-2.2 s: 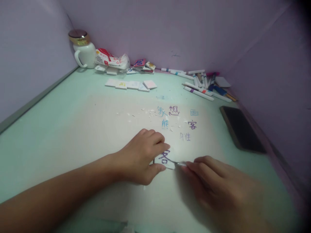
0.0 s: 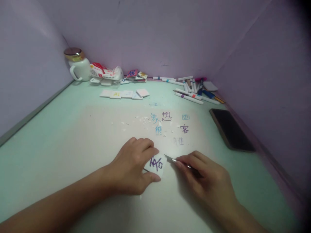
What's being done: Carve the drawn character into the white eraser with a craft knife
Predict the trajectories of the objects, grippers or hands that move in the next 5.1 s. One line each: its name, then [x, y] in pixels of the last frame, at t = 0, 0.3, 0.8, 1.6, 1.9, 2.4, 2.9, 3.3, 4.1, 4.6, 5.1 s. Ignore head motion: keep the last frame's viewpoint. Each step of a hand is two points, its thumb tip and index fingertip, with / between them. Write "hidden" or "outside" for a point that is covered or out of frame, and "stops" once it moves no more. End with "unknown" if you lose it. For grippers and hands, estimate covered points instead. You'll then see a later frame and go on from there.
silver craft knife: [184, 165] [183, 166] [182, 164] [181, 165] [182, 164] [181, 164] [181, 164] [178, 162] [176, 162] [177, 163] [177, 166]
left hand: [159, 175]/[158, 157] [160, 177]/[158, 157] [160, 178]/[158, 159] [161, 178]/[158, 159] [161, 178]/[157, 159] stops
right hand: [179, 164]/[176, 164] [178, 164]/[176, 165] [177, 163]/[182, 172] [178, 165]/[178, 170] [179, 164]/[176, 167] [177, 164]/[176, 169] [180, 164]/[181, 171] [179, 162]/[180, 169] [179, 163]/[180, 169] [181, 165]/[182, 172] [180, 168]/[181, 174]

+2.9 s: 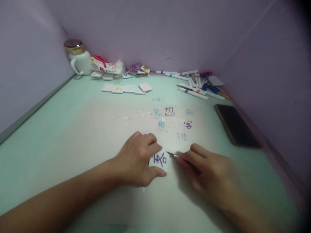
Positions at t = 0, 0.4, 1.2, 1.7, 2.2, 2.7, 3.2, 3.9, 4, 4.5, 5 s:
white square eraser with purple character: [159, 159] [159, 159] [159, 160] [159, 160] [159, 160] [163, 161] [167, 155] [168, 151] [168, 151] [164, 153] [163, 154]
silver craft knife: [184, 159] [181, 157] [180, 157] [180, 158] [180, 161] [193, 149] [199, 146] [200, 146] [200, 146] [190, 149] [185, 153]
left hand: [165, 173]/[159, 156] [166, 172]/[159, 156] [165, 173]/[160, 155] [166, 173]/[160, 156] [166, 174]/[159, 157] [165, 168]/[168, 157] [159, 165]/[178, 157] [163, 159]/[164, 147] [163, 159]/[163, 147] [166, 162]/[164, 146] [162, 160]/[166, 146]
right hand: [183, 158]/[184, 165] [182, 157]/[183, 164] [183, 158]/[183, 164] [184, 160]/[185, 166] [183, 163]/[184, 169] [192, 149]/[192, 153] [198, 147]/[197, 148] [198, 147]/[196, 147] [198, 148]/[196, 148] [193, 152]/[189, 152] [183, 153]/[182, 154]

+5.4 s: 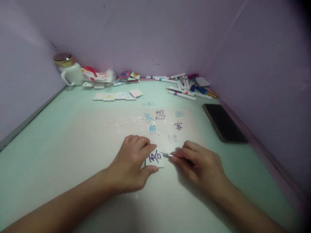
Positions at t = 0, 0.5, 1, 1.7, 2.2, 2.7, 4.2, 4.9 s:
silver craft knife: [176, 157] [175, 158] [174, 159] [174, 160] [174, 161] [174, 161] [173, 164] [168, 165]
right hand: [174, 157]/[174, 159] [174, 158]/[176, 161] [174, 159]/[178, 163] [175, 161]/[179, 166] [176, 161]/[178, 166] [176, 163]/[179, 168] [179, 165]/[177, 167] [177, 164]/[174, 169]

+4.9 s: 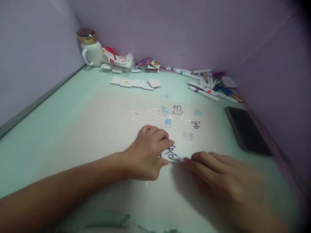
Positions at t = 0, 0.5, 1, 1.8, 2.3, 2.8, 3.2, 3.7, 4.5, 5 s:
white square eraser with purple character: [171, 152] [170, 153] [163, 144] stops
silver craft knife: [182, 160] [182, 158] [198, 150] [183, 149] [182, 152] stops
left hand: [164, 160]/[174, 147] [164, 159]/[174, 148] [172, 157]/[162, 137] [166, 153]/[166, 140] [165, 152]/[166, 140] [165, 153]/[165, 140] [165, 153]/[165, 141] [167, 153]/[165, 142] stops
right hand: [194, 161]/[187, 165] [196, 159]/[188, 164] [200, 153]/[200, 157] [182, 149]/[182, 151] [184, 152]/[185, 156] [185, 153]/[184, 157] [185, 155]/[184, 159] stops

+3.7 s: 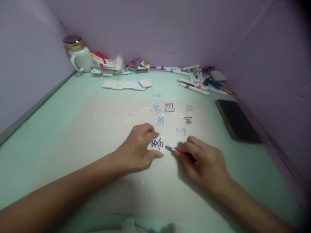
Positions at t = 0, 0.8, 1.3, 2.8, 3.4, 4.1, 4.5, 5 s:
white square eraser with purple character: [156, 143] [156, 143] [156, 144] [160, 147] [159, 148] [163, 153] stops
silver craft knife: [176, 150] [176, 152] [176, 151] [176, 154] [183, 159] [188, 163] [183, 167] [184, 169]
left hand: [161, 152]/[159, 141] [161, 152]/[159, 142] [161, 153]/[158, 141] [159, 156]/[165, 142] [159, 156]/[164, 142] [160, 160]/[167, 148] stops
right hand: [178, 150]/[179, 155] [179, 153]/[180, 158] [178, 151]/[180, 157] [181, 156]/[186, 165] [186, 158]/[187, 161] [183, 156]/[170, 151] [180, 153]/[173, 155] [189, 167]/[181, 166]

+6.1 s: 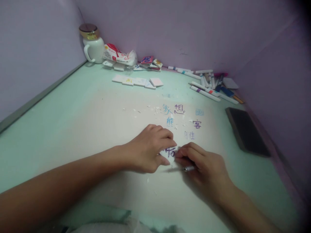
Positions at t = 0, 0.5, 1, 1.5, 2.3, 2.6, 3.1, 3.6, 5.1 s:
white square eraser with purple character: [170, 153] [169, 153] [168, 152] [167, 150] [169, 143] [168, 144] [157, 130] [158, 130] [161, 135]
silver craft knife: [190, 168] [183, 171] [210, 168] [199, 152] [210, 146] [214, 151] [224, 158] [202, 127] [208, 132]
left hand: [167, 162]/[174, 150] [166, 161]/[174, 149] [167, 161]/[174, 148] [165, 158]/[174, 142] [156, 141]/[174, 132] [168, 154]/[171, 134] [150, 137]/[161, 120] [153, 138]/[161, 122] [161, 144]/[162, 127]
right hand: [188, 159]/[179, 160] [192, 169]/[183, 166] [191, 157]/[197, 149] [201, 155]/[196, 156] [209, 150]/[202, 137] [212, 143]/[208, 130] [214, 139]/[203, 136] [184, 118]/[182, 123] [184, 127]/[181, 136]

